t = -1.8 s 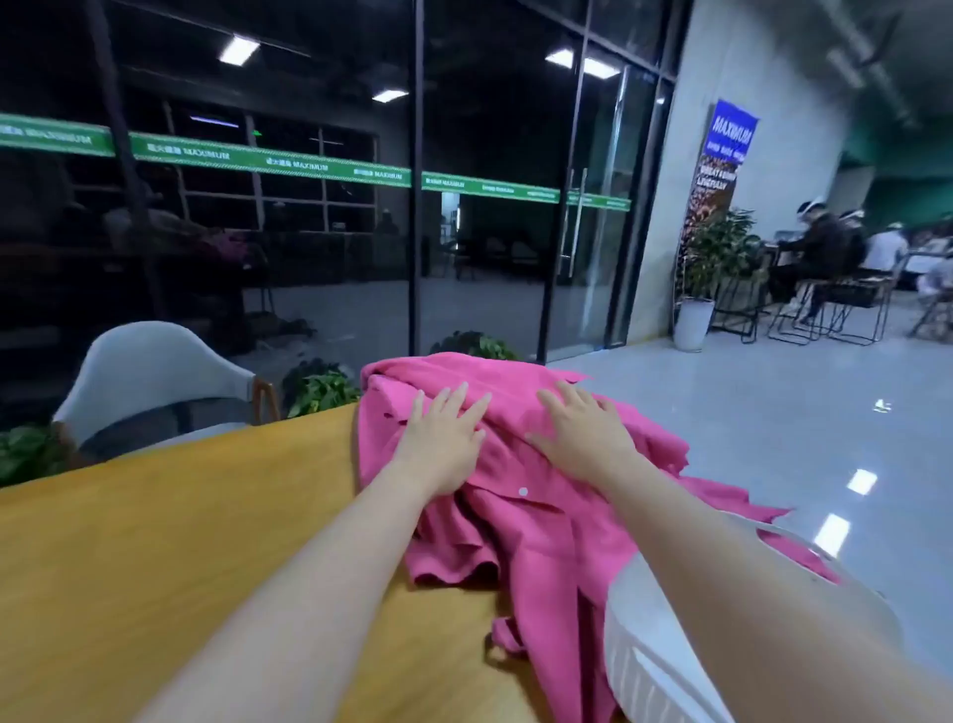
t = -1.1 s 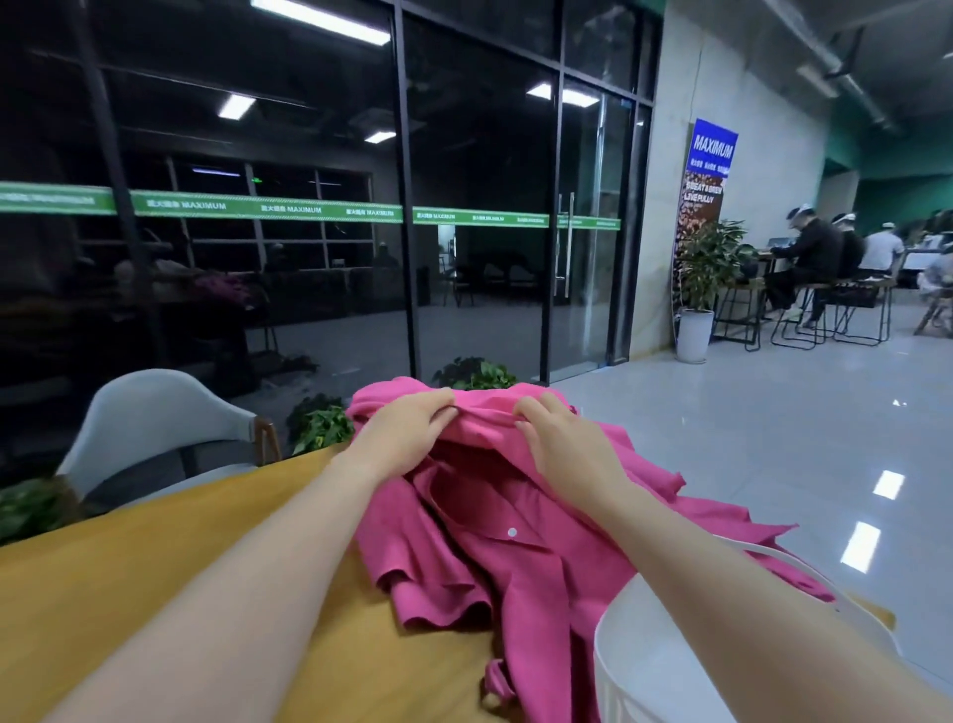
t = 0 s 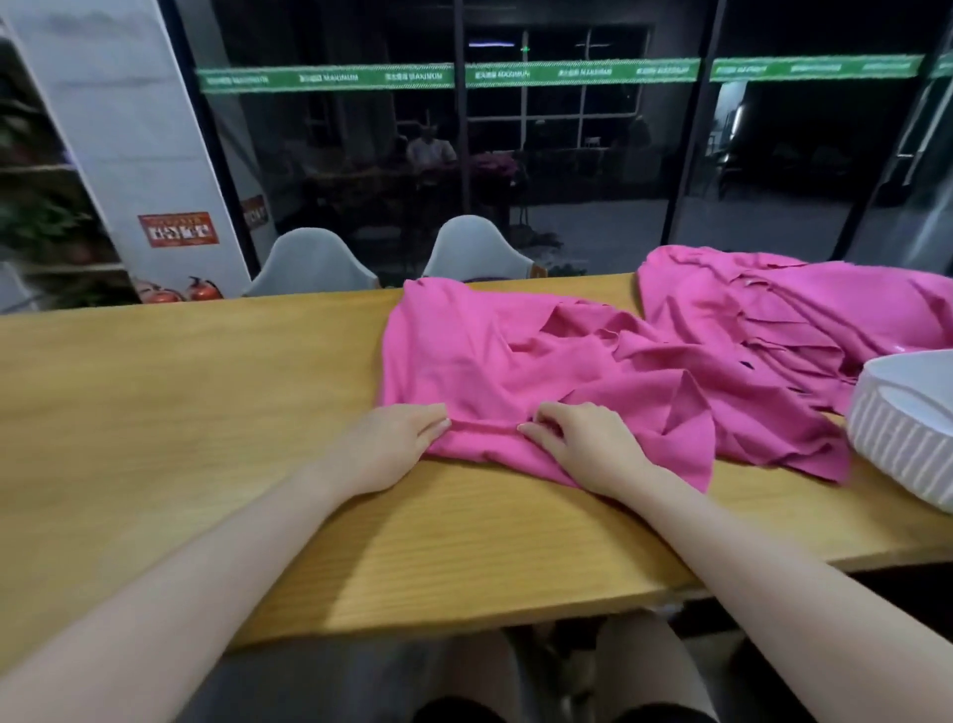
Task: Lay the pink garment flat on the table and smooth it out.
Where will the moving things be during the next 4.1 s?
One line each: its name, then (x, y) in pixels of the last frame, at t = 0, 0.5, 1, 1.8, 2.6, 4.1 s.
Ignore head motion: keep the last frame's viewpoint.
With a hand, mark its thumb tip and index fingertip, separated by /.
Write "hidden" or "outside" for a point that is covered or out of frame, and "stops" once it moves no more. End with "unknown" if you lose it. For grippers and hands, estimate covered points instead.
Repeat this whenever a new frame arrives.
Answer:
pink garment: (551, 380) (553, 406) (506, 452) (474, 468) (409, 481) (511, 534)
left hand: (448, 422)/(427, 437) (508, 383)/(462, 415) (421, 444)/(404, 466) (408, 431)/(372, 452) (287, 456)/(283, 420) (518, 495)/(495, 440)
right hand: (524, 424)/(545, 435) (467, 523)/(477, 531) (555, 410)/(561, 398) (518, 404)/(520, 396) (466, 441)/(480, 395) (664, 549)/(673, 537)

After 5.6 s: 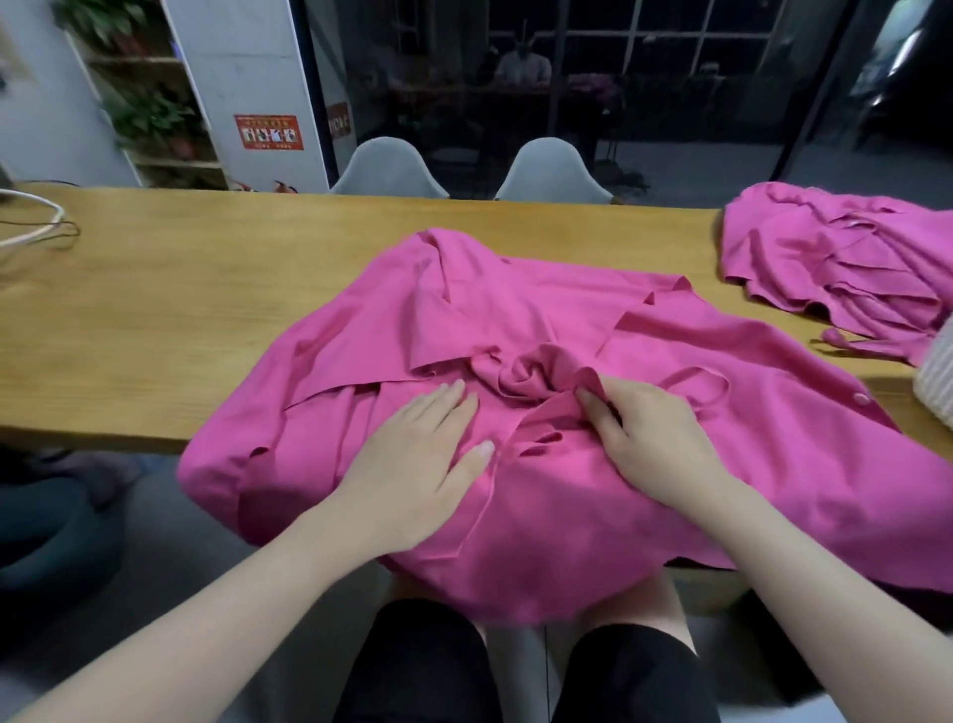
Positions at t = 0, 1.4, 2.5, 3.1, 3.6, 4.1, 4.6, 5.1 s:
pink garment: (529, 425) (567, 416) (531, 376) (534, 321) (526, 360) (521, 411) (515, 424) (509, 347)
left hand: (487, 447)/(476, 388) (594, 389)/(527, 359) (562, 287)/(523, 283) (497, 192)/(463, 190) (496, 240)/(475, 253) (482, 296)/(451, 298) (465, 241)/(436, 259) (462, 224)/(438, 236)
right hand: (583, 391)/(601, 417) (645, 197)/(656, 223) (576, 175)/(600, 198) (625, 184)/(616, 175) (579, 251)/(583, 253) (593, 293)/(599, 296) (638, 272)/(631, 261) (579, 234)/(575, 230)

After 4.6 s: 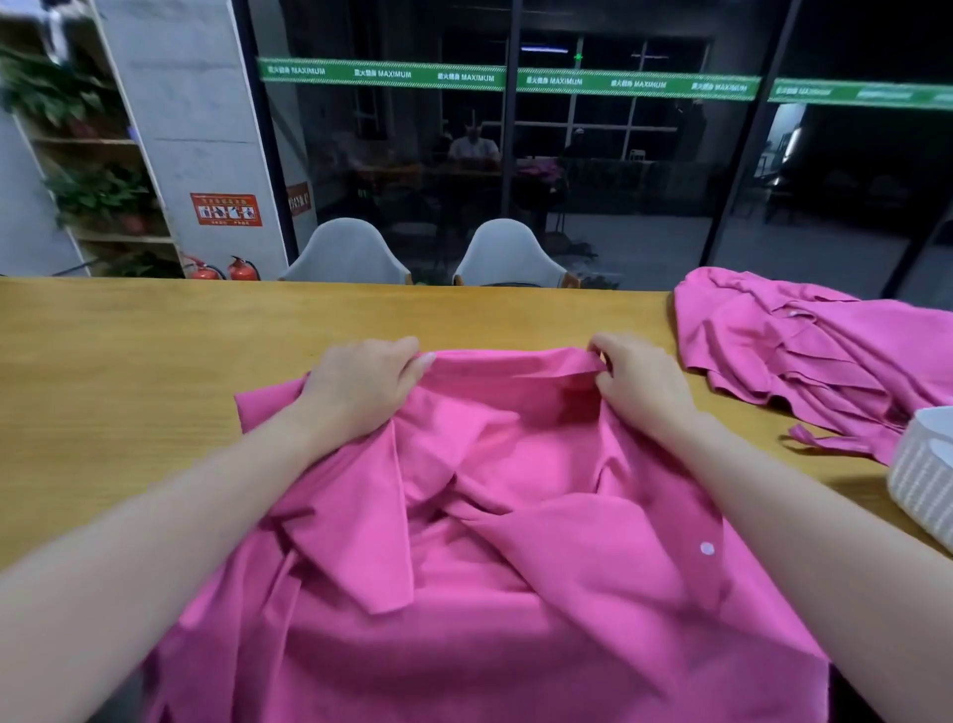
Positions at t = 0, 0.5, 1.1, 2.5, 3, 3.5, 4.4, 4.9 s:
pink garment: (491, 552) (478, 444) (486, 452) (531, 523) (546, 536) (544, 551) (507, 454) (478, 416)
left hand: (429, 354)/(399, 372) (424, 319)/(400, 330) (459, 357)/(458, 347) (521, 418)/(521, 402) (591, 469)/(577, 420) (459, 440)/(469, 412) (322, 351)/(323, 368) (296, 305)/(300, 320)
right hand: (607, 375)/(599, 365) (542, 324)/(538, 319) (510, 333)/(530, 314) (619, 388)/(627, 397) (644, 423)/(659, 428) (598, 406)/(622, 410) (413, 361)/(410, 345) (406, 332)/(402, 335)

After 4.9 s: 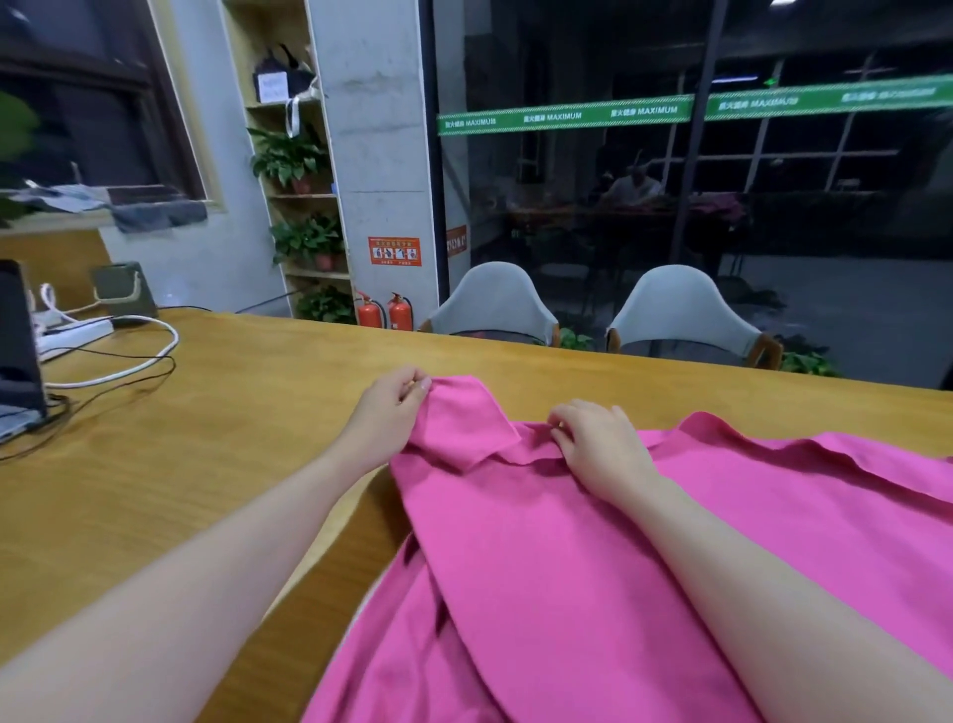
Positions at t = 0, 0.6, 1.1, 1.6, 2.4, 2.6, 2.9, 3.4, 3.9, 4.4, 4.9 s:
pink garment: (655, 581) (653, 578) (635, 574) (626, 546) (618, 533) (599, 531) (607, 547) (650, 641) outside outside outside
left hand: (425, 381)/(427, 400) (423, 387)/(436, 385) (465, 443)/(522, 395) (460, 351)/(453, 370) (409, 362)/(418, 361) (394, 370)/(397, 372) (393, 392)/(380, 380) (444, 541)/(439, 493) outside/(250, 630) (238, 680)/(221, 650) outside
right hand: (556, 427)/(550, 428) (530, 448)/(544, 435) (570, 415)/(559, 417) (593, 375)/(587, 374) (615, 378)/(606, 381) (598, 392)/(588, 389) (562, 424)/(565, 406) (553, 525)/(566, 501) (634, 717)/(627, 622) outside/(837, 681) outside

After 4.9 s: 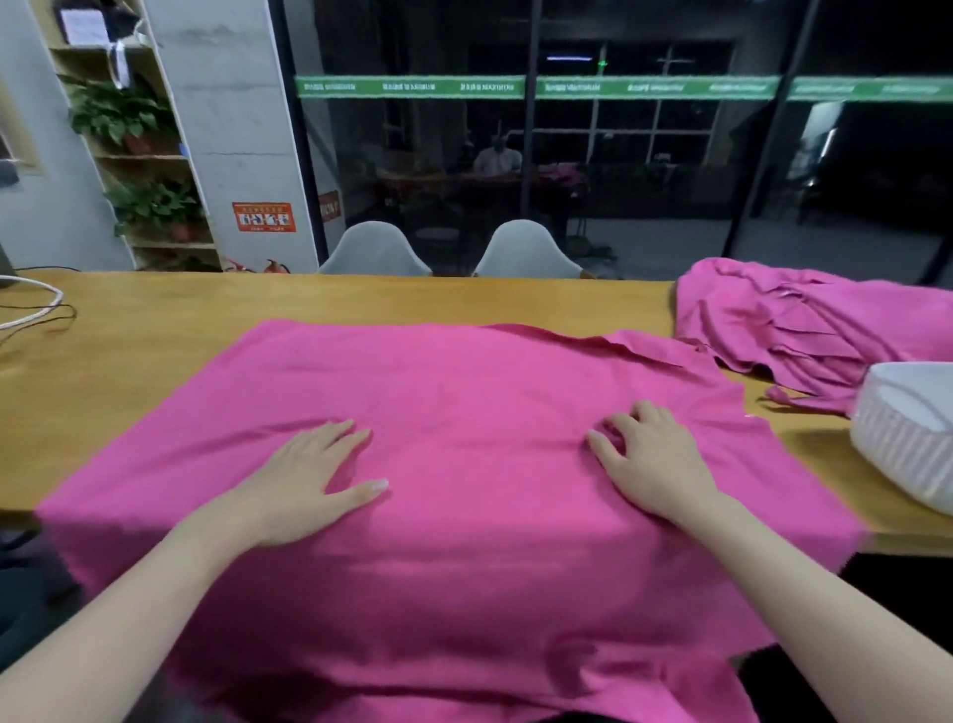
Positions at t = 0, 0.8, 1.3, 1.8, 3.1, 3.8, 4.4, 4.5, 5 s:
pink garment: (469, 514) (549, 439) (542, 425) (529, 435) (441, 506) (458, 475) (468, 408) (467, 407) (459, 432)
left hand: (381, 481)/(369, 427) (568, 342)/(556, 323) (545, 342)/(542, 320) (520, 344)/(515, 329) (330, 437)/(296, 403) (389, 374)/(361, 349) (411, 319)/(387, 308) (398, 316)/(374, 318) (360, 368)/(341, 371)
right hand: (595, 434)/(611, 438) (655, 338)/(641, 329) (629, 323)/(621, 305) (649, 306)/(649, 313) (511, 417)/(524, 386) (542, 373)/(555, 353) (528, 320)/(539, 311) (535, 314)/(546, 314) (533, 361)/(547, 359)

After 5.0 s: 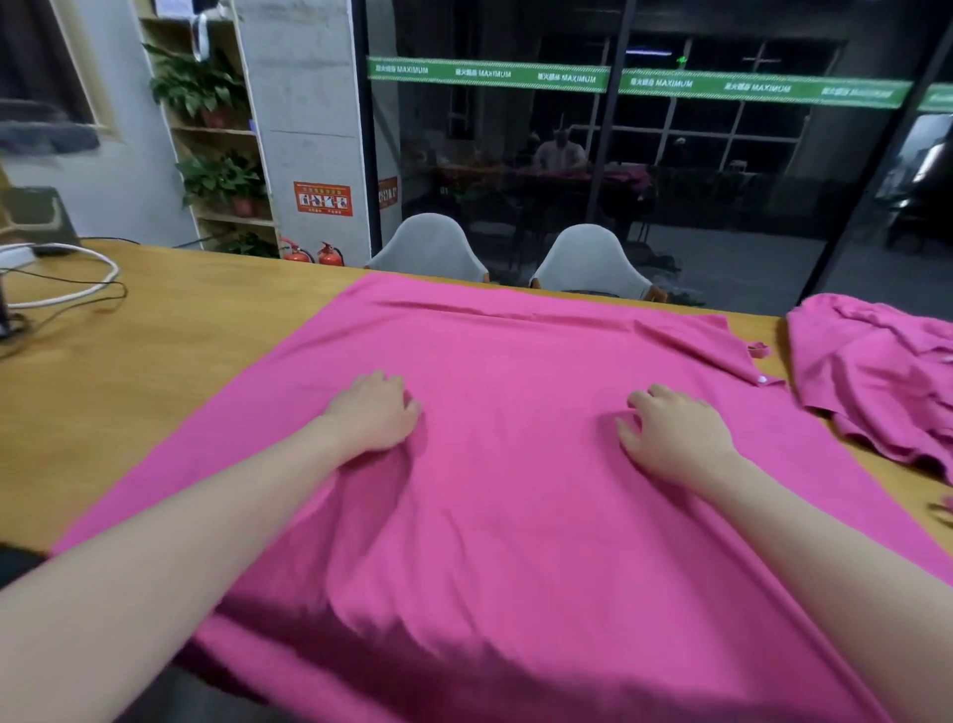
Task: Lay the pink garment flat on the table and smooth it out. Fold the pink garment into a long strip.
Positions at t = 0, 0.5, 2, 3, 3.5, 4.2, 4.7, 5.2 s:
pink garment: (521, 492) (534, 534) (529, 458) (536, 486) (527, 436) (534, 445) (544, 463) (538, 413)
left hand: (413, 400)/(390, 399) (405, 499)/(379, 444) (441, 409)/(426, 384) (439, 445)/(412, 401) (457, 381)/(435, 351) (440, 452)/(419, 413) (411, 504)/(397, 445) (432, 439)/(417, 402)
right hand: (622, 418)/(638, 414) (619, 537)/(642, 488) (611, 421)/(622, 402) (635, 479)/(659, 436) (614, 402)/(632, 376) (636, 465)/(652, 429) (669, 551)/(684, 490) (645, 471)/(657, 436)

